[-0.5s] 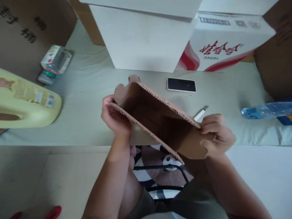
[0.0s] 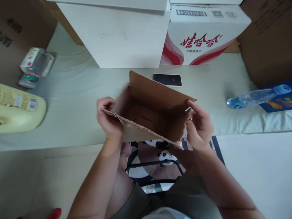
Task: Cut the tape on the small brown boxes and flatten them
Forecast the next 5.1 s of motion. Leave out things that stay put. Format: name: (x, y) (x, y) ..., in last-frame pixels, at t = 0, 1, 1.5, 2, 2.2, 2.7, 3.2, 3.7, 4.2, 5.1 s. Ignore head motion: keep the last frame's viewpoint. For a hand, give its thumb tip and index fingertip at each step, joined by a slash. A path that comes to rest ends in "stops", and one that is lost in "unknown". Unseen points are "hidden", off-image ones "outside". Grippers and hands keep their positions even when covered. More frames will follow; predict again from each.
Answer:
small brown cardboard box: (151, 113) (150, 114) (146, 89) (148, 83) (154, 96) (146, 101) (137, 105) stops
white utility knife: (188, 109) (188, 109) (188, 109) (188, 109) (188, 109) (188, 109) (185, 109) (181, 111) (186, 127) (169, 138)
left hand: (97, 107)/(114, 107) (121, 105)/(128, 100) unknown
right hand: (185, 121)/(190, 106) (182, 125)/(177, 114) (169, 131)/(159, 111) (173, 127)/(172, 104) (184, 119)/(178, 106) (166, 130)/(160, 118) (173, 116)/(175, 110) (176, 115)/(176, 113) (189, 133)/(183, 128) (166, 143)/(156, 135)

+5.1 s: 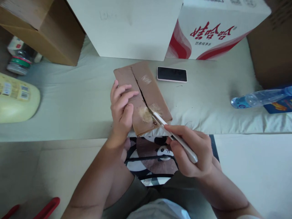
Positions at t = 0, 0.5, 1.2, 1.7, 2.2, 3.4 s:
small brown cardboard box: (142, 97) (145, 98) (145, 99) (142, 97) (124, 86) (138, 89)
white utility knife: (173, 134) (183, 139) (190, 144) (185, 153) (176, 105) hidden
left hand: (132, 102)/(141, 94) (131, 103)/(141, 94) (132, 103)/(141, 94) (151, 136)/(128, 106) (100, 97)/(96, 96) (115, 99)/(113, 101)
right hand: (174, 141)/(164, 132) (183, 143)/(172, 136) (190, 145)/(176, 139) (199, 167)/(179, 155) (166, 114)/(170, 108) (167, 119)/(171, 99)

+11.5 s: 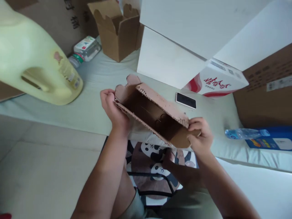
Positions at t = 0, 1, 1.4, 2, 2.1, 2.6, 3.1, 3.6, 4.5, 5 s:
small brown cardboard box: (153, 116) (166, 117) (167, 117) (155, 108) (156, 103) (177, 98) (161, 111) (158, 116) (164, 115) (165, 116)
white utility knife: (187, 127) (187, 127) (187, 127) (187, 127) (187, 127) (187, 127) (187, 127) (188, 124) (215, 139) (216, 143)
left hand: (109, 91)/(115, 98) (169, 102)/(165, 94) (167, 102)/(170, 99) (146, 97)/(153, 94) (145, 96)/(150, 92) (169, 106)/(165, 121) (170, 105)/(163, 95) (167, 106)/(161, 99) (173, 107)/(166, 101) (173, 107)/(167, 102)
right hand: (186, 129)/(191, 130) (204, 128)/(196, 122) (205, 130)/(194, 122) (201, 123)/(193, 117) (198, 125)/(184, 120) (200, 131)/(203, 116) (194, 135)/(188, 126) (185, 128)/(187, 122) (203, 137)/(204, 137) (202, 140)/(201, 138)

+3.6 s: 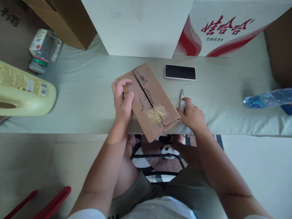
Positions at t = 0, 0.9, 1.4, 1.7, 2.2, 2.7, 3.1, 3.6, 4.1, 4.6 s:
small brown cardboard box: (150, 102) (154, 100) (155, 100) (155, 100) (154, 99) (151, 100) (142, 106) (139, 111) (144, 109) (169, 95)
white utility knife: (182, 103) (196, 125) (196, 131) (204, 134) (215, 141) (218, 149) (185, 156) (187, 107) (191, 98) (191, 98)
left hand: (131, 92)/(130, 83) (134, 92)/(134, 84) (135, 93)/(135, 85) (136, 93)/(136, 85) (136, 91)/(136, 85) (131, 87)/(127, 78) (91, 78)/(105, 78) (88, 85)/(99, 101) (95, 90)/(105, 102) (120, 79)/(132, 93)
right hand: (178, 109)/(181, 101) (183, 124)/(182, 124) (181, 128)/(178, 127) (188, 128)/(183, 129) (194, 132)/(189, 136) (200, 146)/(193, 144) (192, 175)/(177, 163) (181, 115)/(184, 100) (202, 108)/(182, 106) (194, 104)/(190, 99)

